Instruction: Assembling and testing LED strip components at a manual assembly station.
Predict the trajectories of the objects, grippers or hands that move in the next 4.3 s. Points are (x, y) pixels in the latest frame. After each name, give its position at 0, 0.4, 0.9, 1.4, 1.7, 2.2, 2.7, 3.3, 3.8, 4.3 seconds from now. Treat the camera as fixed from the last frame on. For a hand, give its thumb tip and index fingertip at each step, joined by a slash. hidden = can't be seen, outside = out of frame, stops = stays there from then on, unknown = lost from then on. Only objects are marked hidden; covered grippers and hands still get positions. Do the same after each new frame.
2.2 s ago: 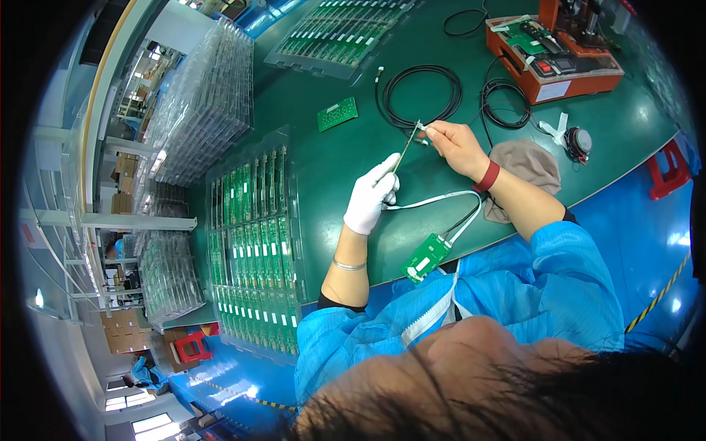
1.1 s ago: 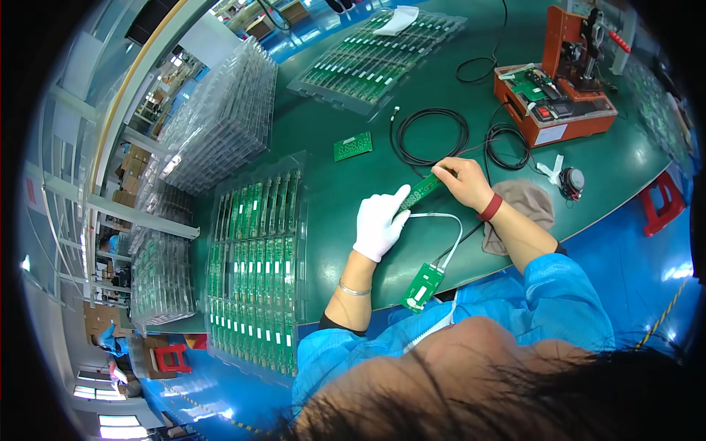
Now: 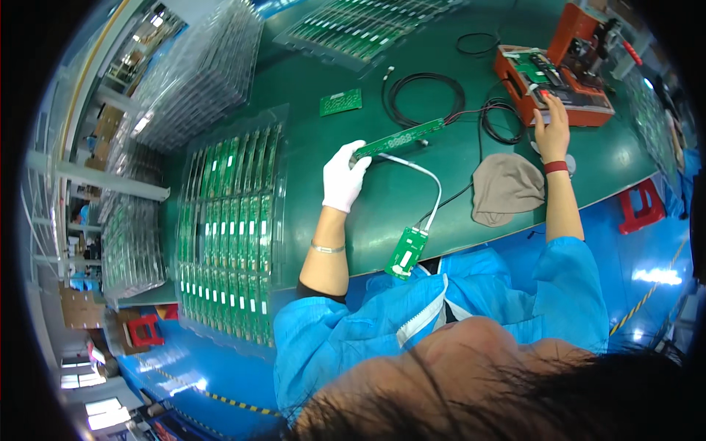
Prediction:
long green LED display circuit board: (399, 139) (402, 147) (403, 153) (396, 156) (397, 154) (403, 148) (403, 148) (403, 149) (403, 155) (399, 153)
red and black power lead with white plug: (468, 111) (469, 115) (464, 117) (446, 113) (448, 105) (456, 99) (456, 99) (455, 101) (466, 120) (463, 116)
right hand: (534, 113)/(541, 96) (454, 133)/(446, 123) (447, 139)/(437, 135) (444, 146)/(431, 141) (444, 147)/(429, 138) (450, 141)/(434, 133) (451, 142)/(435, 133) (450, 143)/(434, 134) (445, 144)/(432, 134) (436, 154)/(427, 135)

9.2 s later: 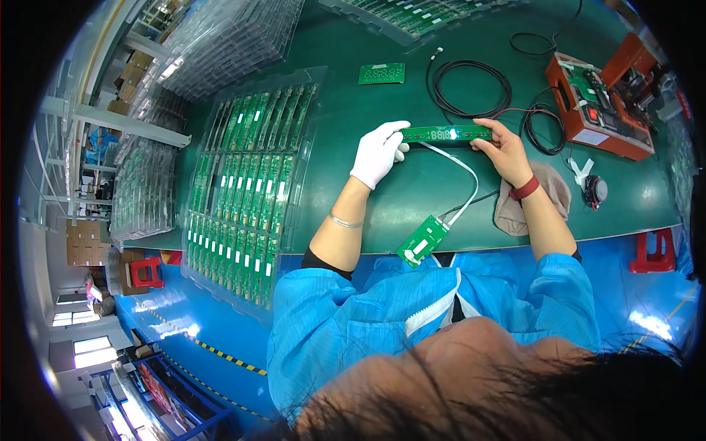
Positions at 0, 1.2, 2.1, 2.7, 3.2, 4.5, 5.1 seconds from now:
left hand: (396, 138)/(407, 128) (403, 146)/(404, 139) (417, 147)/(414, 131) (416, 151)/(412, 131) (418, 150)/(415, 130) (414, 149)/(411, 130) (420, 150)/(414, 129)

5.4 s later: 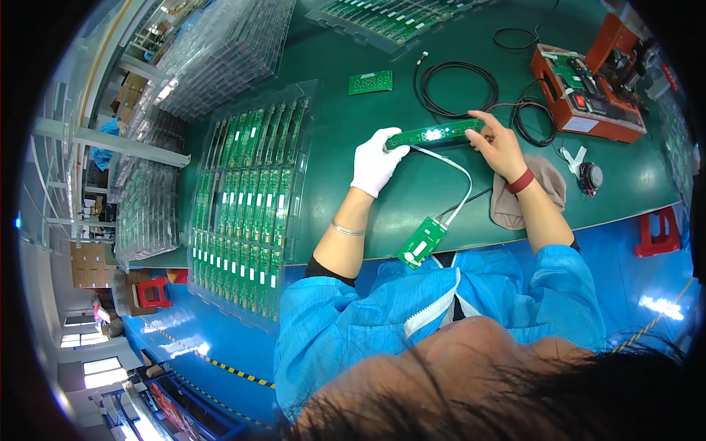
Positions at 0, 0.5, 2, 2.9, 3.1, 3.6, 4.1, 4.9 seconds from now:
long green LED display circuit board: (435, 135) (444, 125) (425, 138) (413, 182) (364, 135) (423, 150) (410, 141) (199, 223)
white ribbon cable: (467, 174) (480, 169) (456, 185) (432, 225) (423, 206) (456, 251) (461, 257) (465, 266)
red and black power lead with white plug: (503, 105) (505, 99) (492, 111) (490, 141) (464, 150) (500, 163) stops
left hand: (404, 154)/(397, 135) (416, 141)/(409, 124) (396, 164)/(389, 150) (393, 209)/(398, 177) (380, 187)/(373, 151) (414, 191)/(412, 153) (412, 193)/(413, 157) (199, 242)/(199, 238)
right hand: (475, 136)/(474, 120) (594, 157)/(601, 139) (547, 112)/(549, 93) (445, 176)/(434, 172) (440, 167)/(431, 163) (421, 196)/(421, 195) (418, 205)/(420, 205) (422, 198)/(419, 200)

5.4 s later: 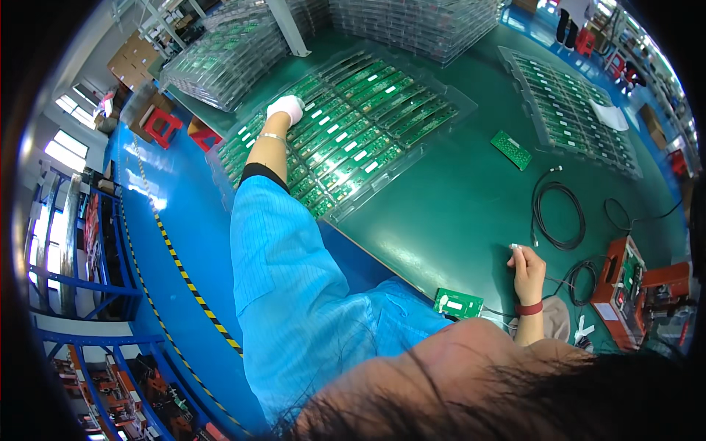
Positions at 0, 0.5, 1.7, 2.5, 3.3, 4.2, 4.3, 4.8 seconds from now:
long green LED display circuit board: hidden (303, 84) (553, 201) (572, 216) (568, 210) (573, 237) (574, 237) (574, 211)
white ribbon cable: (513, 284) (515, 237) (531, 320) (536, 312) (555, 272) (561, 284) (562, 287) (560, 265)
small green circuit board with white label: (458, 304) (458, 304) (458, 304) (458, 304) (458, 304) (474, 285) stops
red and black power lead with white plug: (555, 280) (555, 280) (555, 280) (555, 280) (550, 226) (563, 230) (565, 230) (577, 230)
left hand: (295, 108)/(299, 107) (298, 93)/(299, 95) (547, 210)/(554, 198) (561, 229)/(571, 210) (557, 220)/(565, 203) (555, 240)/(565, 234) (556, 240)/(566, 234) (551, 212)/(566, 198)

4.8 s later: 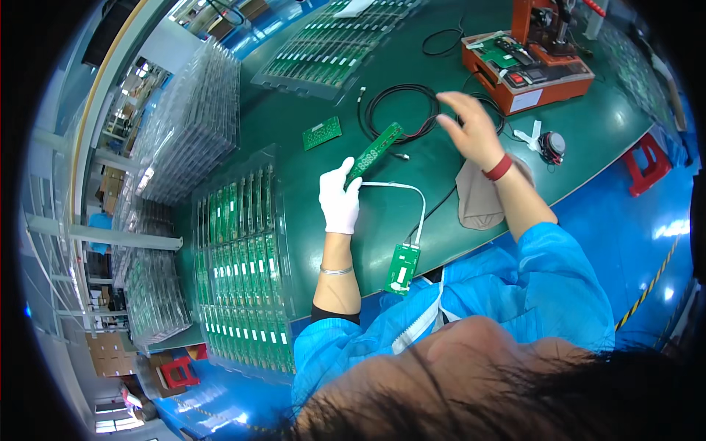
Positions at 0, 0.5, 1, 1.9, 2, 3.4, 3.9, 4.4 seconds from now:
long green LED display circuit board: (372, 153) (369, 166) (377, 182) (372, 185) (373, 185) (376, 178) (377, 178) (375, 184)
white ribbon cable: (419, 192) (407, 201) (408, 208) (402, 203) (402, 202) (405, 197) (405, 197) (413, 208)
small green circuit board with white label: (402, 269) (398, 273) (397, 279) (393, 279) stops
red and black power lead with white plug: (421, 131) (423, 130) (431, 133) (418, 124) (419, 123) (419, 116) (420, 117) (434, 138)
left hand: (359, 183)/(352, 161) (351, 195)/(346, 174) (358, 203)/(353, 181) (336, 194)/(338, 181) (337, 195)/(338, 181) (339, 189)/(339, 177) (339, 189)/(341, 176) (330, 191)/(338, 185)
right hand: (444, 118)/(440, 98) (506, 109)/(506, 90) (407, 160)/(396, 155) (415, 171)/(401, 165) stops

